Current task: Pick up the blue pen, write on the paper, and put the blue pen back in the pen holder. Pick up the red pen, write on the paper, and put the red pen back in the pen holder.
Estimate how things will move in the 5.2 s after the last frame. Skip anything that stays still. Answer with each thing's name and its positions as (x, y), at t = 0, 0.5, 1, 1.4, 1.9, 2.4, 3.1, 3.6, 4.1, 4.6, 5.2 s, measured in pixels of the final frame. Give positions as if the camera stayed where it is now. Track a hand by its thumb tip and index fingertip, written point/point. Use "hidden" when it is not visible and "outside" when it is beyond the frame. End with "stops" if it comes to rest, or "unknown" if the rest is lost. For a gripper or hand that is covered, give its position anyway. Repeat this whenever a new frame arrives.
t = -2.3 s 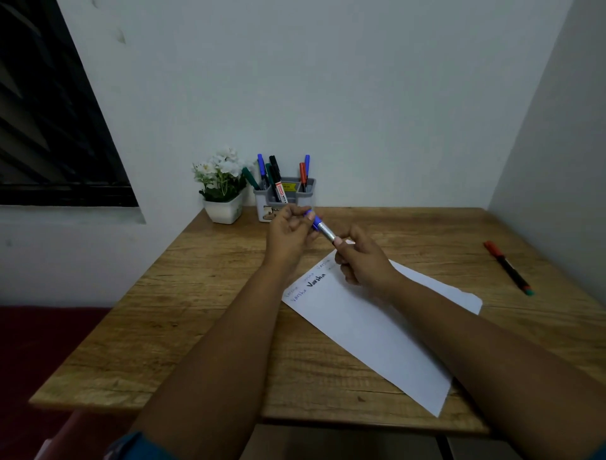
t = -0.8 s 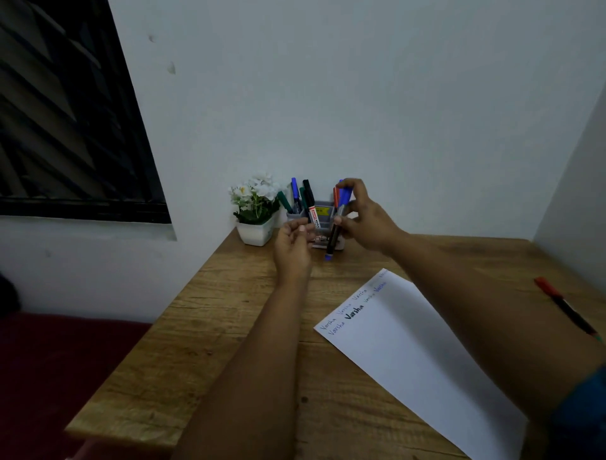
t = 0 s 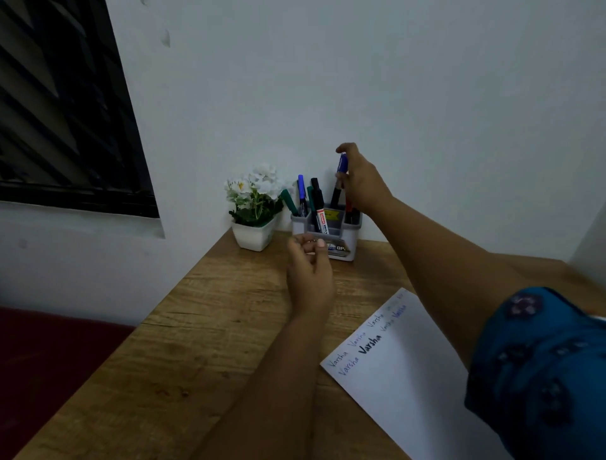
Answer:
blue-capped marker pen: (339, 184) (331, 194) (315, 196) stops
red pen with black barrel: outside outside outside outside outside (554, 329) (435, 273) (457, 275) (449, 276) stops
red pen cap: (604, 325) (604, 325) (604, 325) (604, 325) (604, 325) (519, 306) (436, 296) (382, 290) (375, 302) stops
left hand: (320, 238)/(316, 236) (334, 240)/(328, 235) (340, 242)/(331, 235) (354, 247)/(352, 254) (424, 306)/(424, 277) (434, 322)/(434, 291) (411, 292)/(405, 323) (412, 307)/(394, 306) (403, 326)/(398, 302) stops
right hand: (343, 172)/(339, 151) (338, 182)/(333, 175) (343, 177)/(323, 169) (347, 192)/(357, 192) (519, 310)/(504, 288) (570, 347)/(559, 313) (421, 263)/(416, 290) (424, 295)/(430, 295) (418, 297)/(416, 300) stops

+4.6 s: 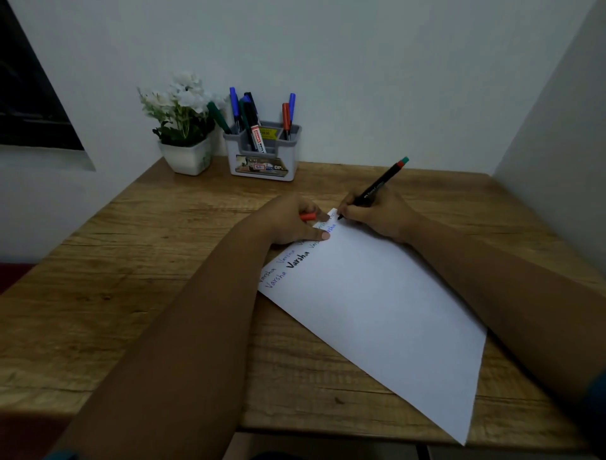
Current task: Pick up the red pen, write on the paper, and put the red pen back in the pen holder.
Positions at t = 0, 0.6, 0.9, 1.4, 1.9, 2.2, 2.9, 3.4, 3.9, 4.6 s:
red pen cap: (308, 216) (310, 217) (309, 217) (310, 218) (310, 219) (314, 216) (317, 218) stops
left hand: (329, 234)/(329, 214) (329, 233)/(330, 213) (329, 232)/(330, 212) (328, 234)/(330, 213) (330, 230)/(330, 215) (325, 224)/(334, 211) (323, 221)/(334, 210) (322, 221)/(334, 210) (316, 221)/(339, 210) (314, 222)/(338, 209)
right hand: (344, 210)/(341, 211) (346, 211)/(343, 212) (344, 212)/(343, 212) (344, 212)/(343, 214) (342, 197)/(351, 207) (347, 201)/(349, 208) (348, 205)/(346, 209) (351, 202)/(355, 208) stops

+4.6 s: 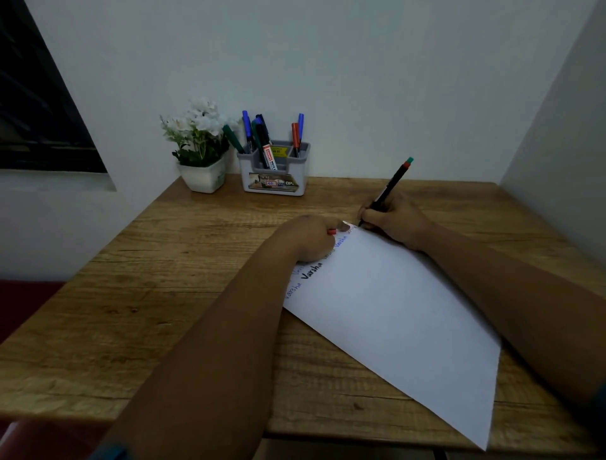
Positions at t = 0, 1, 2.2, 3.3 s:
red pen with black barrel: (385, 193) (408, 177) (318, 200) (301, 123)
red pen cap: (331, 231) (332, 187) (280, 195) (305, 100)
left hand: (326, 234)/(349, 221) (329, 180)/(343, 183) (311, 193)/(300, 195) (263, 179)/(246, 167)
right hand: (362, 214)/(364, 221) (388, 168)/(379, 177) (339, 199)/(337, 206) (299, 117)/(306, 84)

